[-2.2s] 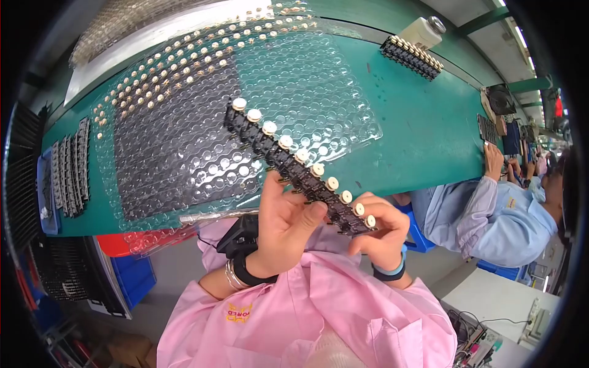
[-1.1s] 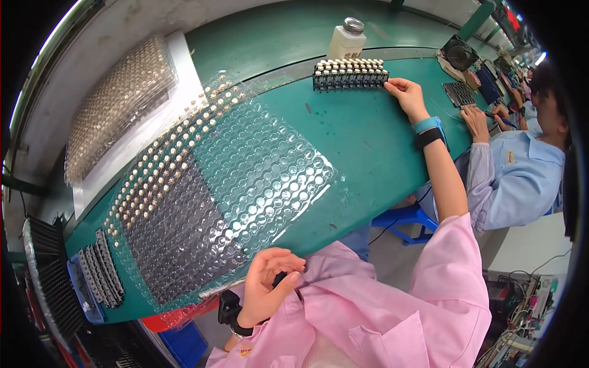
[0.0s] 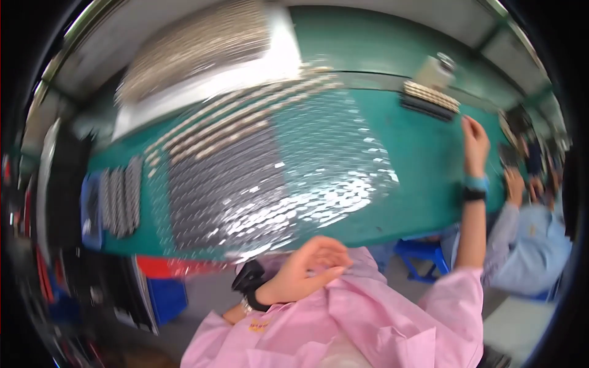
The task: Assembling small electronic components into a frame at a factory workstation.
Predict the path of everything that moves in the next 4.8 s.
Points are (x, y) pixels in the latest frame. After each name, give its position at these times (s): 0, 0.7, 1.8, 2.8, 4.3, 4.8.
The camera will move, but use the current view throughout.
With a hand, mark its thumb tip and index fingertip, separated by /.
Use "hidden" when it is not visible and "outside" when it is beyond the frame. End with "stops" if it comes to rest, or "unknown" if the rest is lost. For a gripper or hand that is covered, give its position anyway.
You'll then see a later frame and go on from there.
black circuit board strip: (106, 200) (107, 202) (109, 259) (260, 120) (237, 151) (229, 208)
small white and brass component: hidden hidden hidden (302, 74) (271, 104) (271, 143)
left hand: (338, 272)/(343, 250) (108, 209)/(98, 208) (108, 263)/(108, 256) (244, 171)/(242, 132) (253, 152)/(250, 143) (253, 226)/(230, 187)
right hand: (466, 120)/(466, 116) (387, 109)/(385, 107) (274, 123)/(269, 124) (314, 75)/(310, 73) (278, 104)/(273, 100) (276, 151)/(272, 132)

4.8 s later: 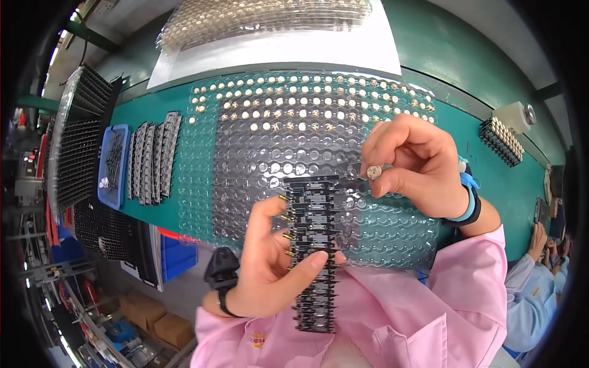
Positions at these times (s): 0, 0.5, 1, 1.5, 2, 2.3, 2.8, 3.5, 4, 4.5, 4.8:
black circuit board strip: (314, 255) (335, 258) (337, 245) (337, 240) (338, 240) (323, 239) (298, 236) (300, 236) (323, 233) (330, 231) (331, 227)
small white and brass component: (374, 172) (369, 196) (359, 190) (355, 185) (359, 181) (359, 181) (299, 173) (302, 171) (332, 168) (339, 165) (339, 164)
small white and brass component: (329, 127) (329, 127) (329, 127) (329, 127) (329, 127) (329, 127) (329, 127) (338, 143) (352, 173) (344, 182) (343, 181)
left hand: (319, 255)/(299, 201) (341, 262)/(312, 211) (344, 248)/(313, 198) stops
right hand: (376, 183)/(380, 161) (372, 215)/(380, 186) (367, 202)/(371, 181) (367, 191)/(358, 175) (365, 192)/(367, 171) (370, 191)/(369, 184) (379, 141)/(377, 132) (349, 146)/(344, 140) (358, 176)/(349, 157) (353, 182)/(346, 172) (351, 181)/(349, 175)

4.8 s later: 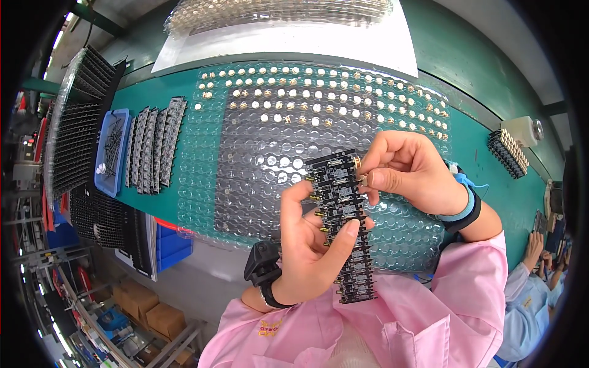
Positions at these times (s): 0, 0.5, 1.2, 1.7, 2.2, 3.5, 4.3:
black circuit board strip: (345, 227) (326, 226) (313, 231) (327, 226) (327, 224) (317, 235) (303, 233)
small white and brass component: (358, 162) (328, 157) (312, 161) (330, 155) (326, 153) (316, 159) (297, 159)
small white and brass component: (363, 180) (333, 176) (314, 181) (335, 174) (332, 172) (320, 181) (298, 180)
small white and brass component: (329, 122) (329, 122) (342, 140) (355, 173) (353, 181) (329, 200) (311, 198)
small white and brass component: (316, 121) (316, 121) (316, 121) (316, 121) (316, 121) (316, 121) (338, 149)
left hand: (353, 224)/(322, 179) (330, 218)/(298, 178) (315, 222)/(287, 182) (333, 221)/(303, 177) (331, 218)/(301, 174) (320, 230)/(295, 179) (303, 228)/(279, 184)
right hand: (371, 181)/(368, 175) (364, 149)/(359, 144) (349, 142)/(344, 140) (365, 166)/(348, 172) (361, 176)/(350, 174) (379, 160)/(376, 148) (347, 159)/(336, 148)

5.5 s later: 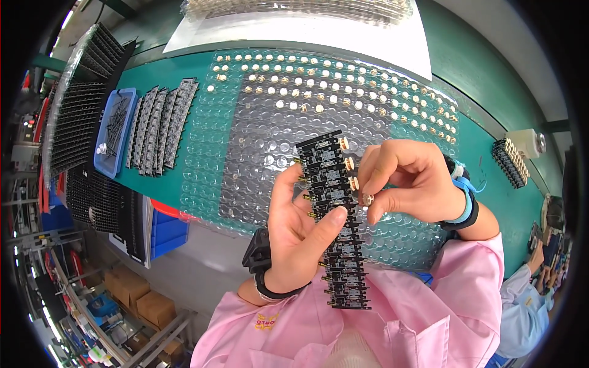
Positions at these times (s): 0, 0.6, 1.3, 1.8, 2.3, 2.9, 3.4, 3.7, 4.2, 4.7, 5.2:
black circuit board strip: (337, 220) (340, 217) (304, 224) (310, 214) (324, 211) (330, 209) (320, 204) (321, 205) (323, 206) (318, 206) (312, 207)
small white and brass component: (344, 144) (348, 144) (291, 145) (293, 137) (302, 136) (317, 137) (307, 138) (305, 138) (303, 137) (300, 138) (290, 137)
small white and brass component: (350, 163) (353, 163) (301, 165) (304, 155) (314, 153) (326, 155) (317, 155) (317, 155) (315, 154) (312, 155) (303, 154)
small white and brass component: (354, 183) (358, 183) (310, 185) (314, 172) (325, 171) (336, 173) (326, 173) (327, 172) (327, 172) (322, 173) (314, 171)
small white and brass component: (367, 200) (361, 201) (315, 207) (322, 192) (336, 190) (344, 191) (333, 191) (333, 191) (334, 190) (329, 191) (322, 189)
small white and brass component: (319, 109) (319, 109) (313, 107) (347, 165) (354, 196) (351, 209) (341, 205) (343, 202) (345, 204) (338, 205) (331, 204)
left hand: (341, 214)/(312, 160) (347, 214)/(317, 162) (302, 220)/(270, 167) (311, 209)/(280, 163) (321, 207)/(287, 163) (329, 205)/(292, 162) (321, 203)/(281, 163) unknown
right hand: (371, 222)/(378, 192) (366, 219)/(373, 200) (337, 107)/(322, 105) (357, 165)/(339, 161) (361, 196)/(355, 195) (359, 215)/(358, 200) (354, 209)/(354, 201) (357, 209)/(357, 201) (357, 212)/(356, 200) (351, 208)/(349, 197) (316, 102)/(309, 99)

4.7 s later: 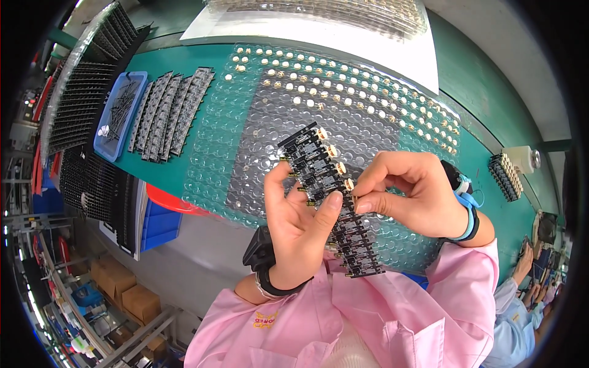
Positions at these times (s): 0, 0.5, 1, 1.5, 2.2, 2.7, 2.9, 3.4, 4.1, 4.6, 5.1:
black circuit board strip: (334, 201) (328, 200) (322, 200) (335, 201) (326, 194) (330, 194) (332, 194) (330, 193) (294, 203) (308, 196) (313, 196)
small white and brass component: (322, 133) (313, 132) (304, 130) (319, 130) (296, 122) (301, 124) (305, 124) (305, 124) (258, 132) (274, 124) (278, 124)
small white and brass component: (332, 151) (323, 149) (314, 147) (328, 147) (308, 137) (313, 139) (316, 139) (316, 139) (271, 145) (287, 139) (291, 139)
small white and brass component: (341, 168) (332, 166) (325, 164) (338, 164) (320, 153) (325, 154) (328, 155) (328, 155) (284, 160) (300, 154) (304, 154)
small white and brass component: (349, 185) (342, 183) (335, 181) (346, 181) (331, 168) (336, 171) (339, 171) (339, 170) (298, 174) (312, 169) (317, 170)
small white and brass component: (355, 200) (349, 198) (343, 197) (354, 198) (342, 185) (347, 187) (350, 187) (349, 186) (310, 190) (324, 185) (329, 185)
small white and brass component: (322, 107) (323, 107) (371, 155) (380, 154) (366, 198) (364, 199) (365, 203) (358, 202) (322, 206) (336, 201) (341, 201)
small white and brass component: (310, 103) (310, 103) (310, 103) (310, 103) (310, 103) (310, 103) (310, 103) (310, 103) (329, 133) (348, 167) (361, 197)
right hand: (366, 204)/(365, 194) (332, 104)/(325, 100) (378, 158)/(378, 153) (387, 149)/(378, 152) (374, 201)/(366, 191) (374, 207)/(372, 196) (373, 207)/(370, 195) (368, 205)/(367, 200) (320, 100)/(314, 94) (354, 164)/(350, 161) (367, 196)/(357, 191)

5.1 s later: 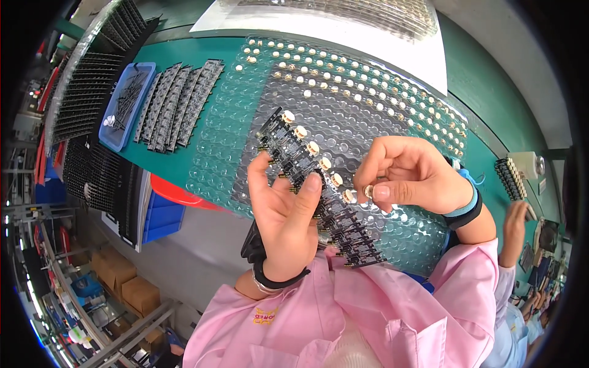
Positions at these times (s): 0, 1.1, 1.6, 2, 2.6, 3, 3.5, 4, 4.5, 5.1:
black circuit board strip: (320, 190) (322, 185) (308, 194) (286, 203) (313, 191) (311, 186) (314, 184) stops
small white and brass component: (288, 116) (290, 118) (267, 121) (238, 130) (270, 119) (270, 116) (273, 114) (276, 114) stops
small white and brass component: (300, 132) (304, 132) (281, 133) (250, 142) (284, 133) (283, 129) (288, 127) (291, 128) stops
small white and brass component: (313, 147) (317, 147) (296, 147) (262, 156) (297, 148) (298, 144) (302, 142) (304, 142) stops
small white and brass component: (325, 164) (330, 163) (310, 163) (275, 169) (310, 164) (311, 158) (315, 156) (318, 156) stops
small white and brass component: (337, 179) (342, 177) (323, 178) (288, 183) (323, 179) (325, 173) (328, 172) (330, 171) stops
small white and brass component: (349, 195) (353, 192) (336, 193) (301, 197) (336, 194) (338, 188) (341, 187) (343, 185) stops
small white and brass component: (370, 191) hidden (347, 207) (316, 210) (347, 209) (350, 202) (352, 201) (352, 199) stops
small white and brass component: (307, 93) (307, 93) (307, 93) (324, 116) (357, 168) (367, 201) (371, 205) (365, 211) stops
left hand: (314, 181)/(277, 146) (322, 181)/(276, 148) (305, 183)/(265, 149) (274, 182)/(252, 152) (299, 178)/(262, 146) (306, 177)/(264, 145) (307, 177)/(265, 145) unknown
right hand: (375, 191)/(365, 186) (365, 201)/(365, 176) (343, 93)/(334, 85) (308, 93)/(305, 89) (365, 168)/(360, 162) (377, 204)/(371, 196) (378, 206)/(370, 194) (373, 216)/(368, 190) (366, 218)/(370, 200) (366, 209)/(369, 204)

